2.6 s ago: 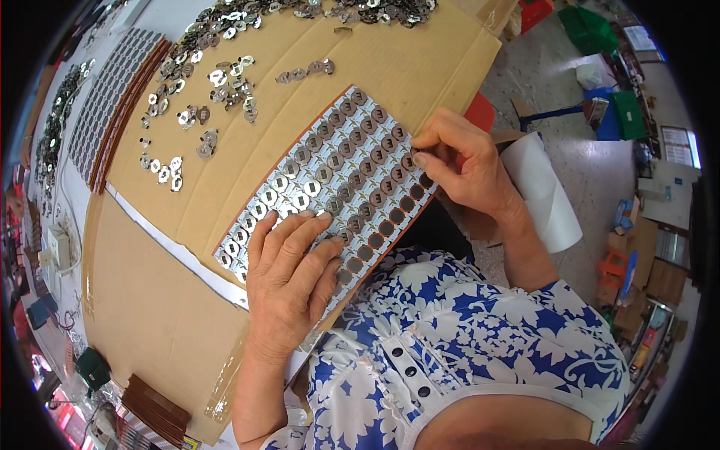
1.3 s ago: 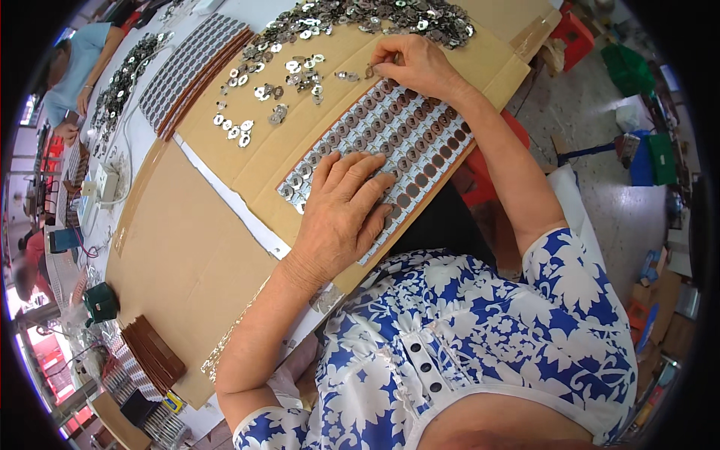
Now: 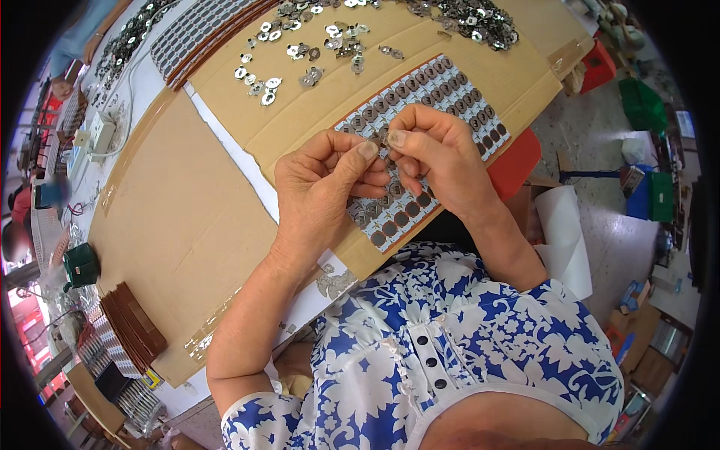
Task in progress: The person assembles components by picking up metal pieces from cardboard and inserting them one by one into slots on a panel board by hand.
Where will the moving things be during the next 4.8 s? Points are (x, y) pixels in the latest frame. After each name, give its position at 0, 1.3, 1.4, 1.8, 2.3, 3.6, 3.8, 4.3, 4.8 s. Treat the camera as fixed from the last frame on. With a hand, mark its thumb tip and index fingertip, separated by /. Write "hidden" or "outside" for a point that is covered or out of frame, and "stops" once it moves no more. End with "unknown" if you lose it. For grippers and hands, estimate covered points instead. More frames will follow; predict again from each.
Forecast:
round metal piece: (382, 142) (365, 159) (379, 140) (404, 168) (454, 172) (446, 194) (445, 195) (385, 190) (366, 224)
left hand: (364, 144)/(373, 149) (374, 165)/(363, 158) (339, 146)/(332, 126) (112, 115)/(111, 111) (103, 96)/(104, 95) (118, 118)/(128, 108) (115, 108)/(118, 94) (333, 241)/(338, 201) (338, 229)/(348, 195)
right hand: (389, 146)/(390, 153) (376, 155)/(376, 150) (389, 144)/(391, 141) (418, 159)/(419, 159) (474, 168)/(472, 161) (462, 181)/(462, 175) (457, 186)/(459, 175) (395, 187)/(385, 175) (380, 227)/(375, 218)

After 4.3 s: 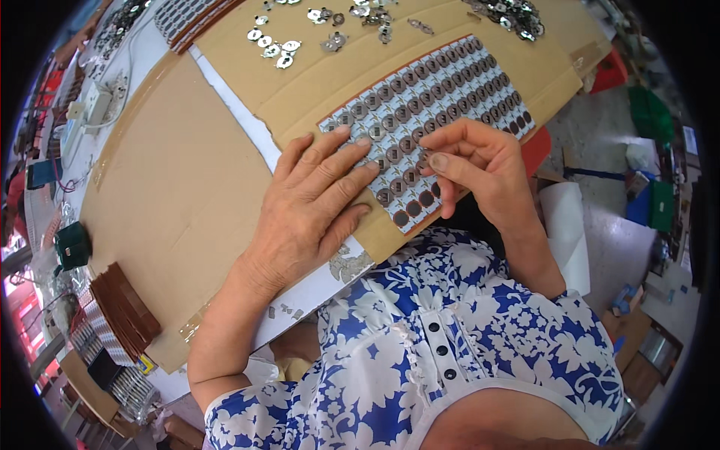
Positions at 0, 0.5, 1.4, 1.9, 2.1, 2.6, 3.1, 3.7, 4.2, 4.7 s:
round metal piece: (426, 161) (398, 197) (408, 214) (407, 209) stops
round metal piece: hidden hidden hidden hidden hidden (403, 24) (428, 193) (394, 190) (392, 183) (389, 191)
left hand: (362, 211)/(371, 168) (367, 199)/(382, 163) (391, 200)/(405, 170) (387, 196)/(405, 169) (382, 201)/(399, 174) unknown
right hand: (434, 159)/(421, 146) (412, 199)/(409, 190) (423, 215)/(422, 210) (422, 215)/(416, 206) (424, 204)/(416, 190) (405, 34)/(406, 20) (432, 194)/(418, 187) (413, 201)/(400, 178) (404, 182)/(396, 177) (405, 212)/(394, 192)

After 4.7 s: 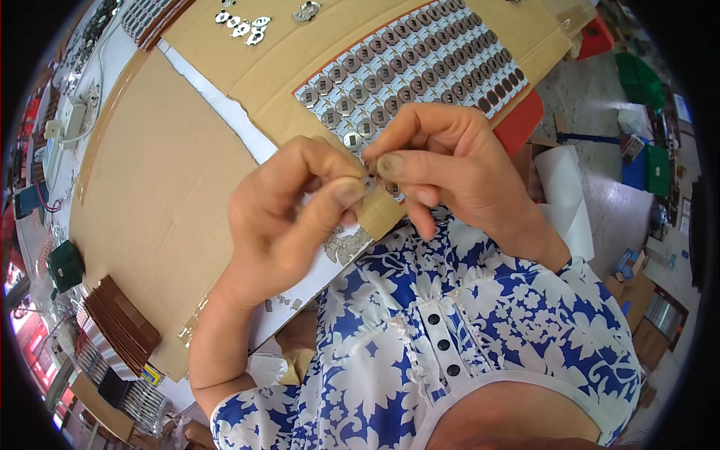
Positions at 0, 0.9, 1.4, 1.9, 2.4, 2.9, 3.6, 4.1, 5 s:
panel board with rows of slots: (414, 90) (414, 90) (414, 90) (414, 90) (414, 90) (414, 90) (415, 93) (397, 75) (405, 83)
round metal piece: (370, 168) (420, 155) (410, 173) (408, 172) (403, 172) (403, 153) stops
round metal piece: hidden hidden hidden hidden hidden hidden hidden outside (372, 150)
left hand: (357, 191)/(348, 189) (369, 192)/(374, 179) (365, 192)/(368, 182) (365, 189)/(368, 180) (364, 189)/(375, 178) (375, 193)/(375, 157) (386, 199)/(404, 164) (364, 191)/(386, 154) (360, 171)/(349, 157)
right hand: (391, 190)/(376, 168) (432, 152)/(429, 146) (423, 176)/(417, 167) (419, 175)/(416, 163) (419, 172)/(412, 161) (427, 158)/(419, 151) (429, 162)/(428, 156) outside (385, 136)/(377, 147)

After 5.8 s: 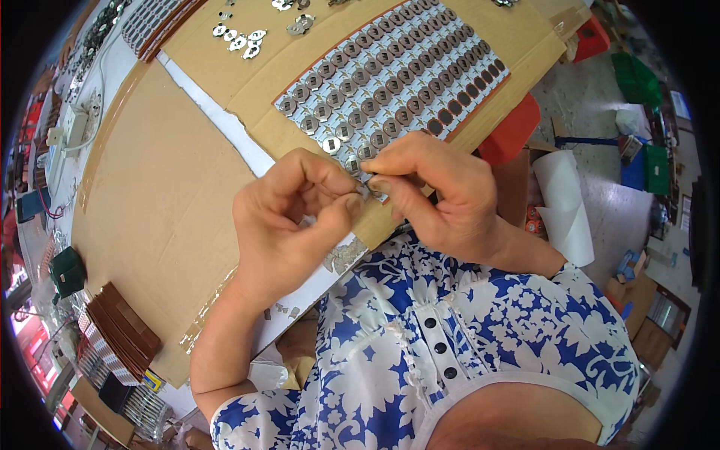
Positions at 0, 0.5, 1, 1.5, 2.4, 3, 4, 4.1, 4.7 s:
round metal piece: (364, 180) (379, 160) (369, 174) (412, 146) (405, 154) stops
round metal piece: hidden hidden hidden hidden hidden (378, 181) (421, 139) stops
left hand: (348, 203)/(341, 201) (388, 254)/(393, 236) (360, 191)/(367, 184) (369, 209)/(387, 192) (375, 213)/(389, 199) (361, 190)/(363, 160) (375, 208)/(400, 172) (376, 209)/(398, 171) (377, 209)/(403, 174)
right hand: (382, 170)/(375, 169) (386, 161)/(377, 161) (384, 174)/(377, 158) (418, 147)/(413, 139) (415, 147)/(416, 144) (401, 185)/(388, 169) (430, 136)/(431, 129) (430, 137)/(426, 127) (435, 140)/(430, 132)

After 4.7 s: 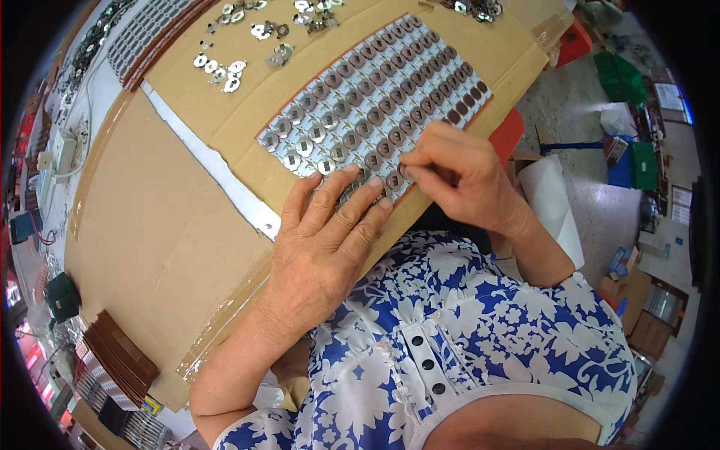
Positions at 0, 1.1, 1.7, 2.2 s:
round metal piece: (405, 171) (399, 193) (399, 193) hidden
round metal piece: hidden (407, 76) (415, 171) (412, 181)
left hand: (363, 238)/(387, 204) (369, 241)/(373, 208) (380, 243)/(400, 199) (379, 243)/(397, 196)
right hand: (416, 169)/(411, 161) (411, 75)/(396, 73) (424, 172)/(422, 166) (422, 180)/(416, 169)

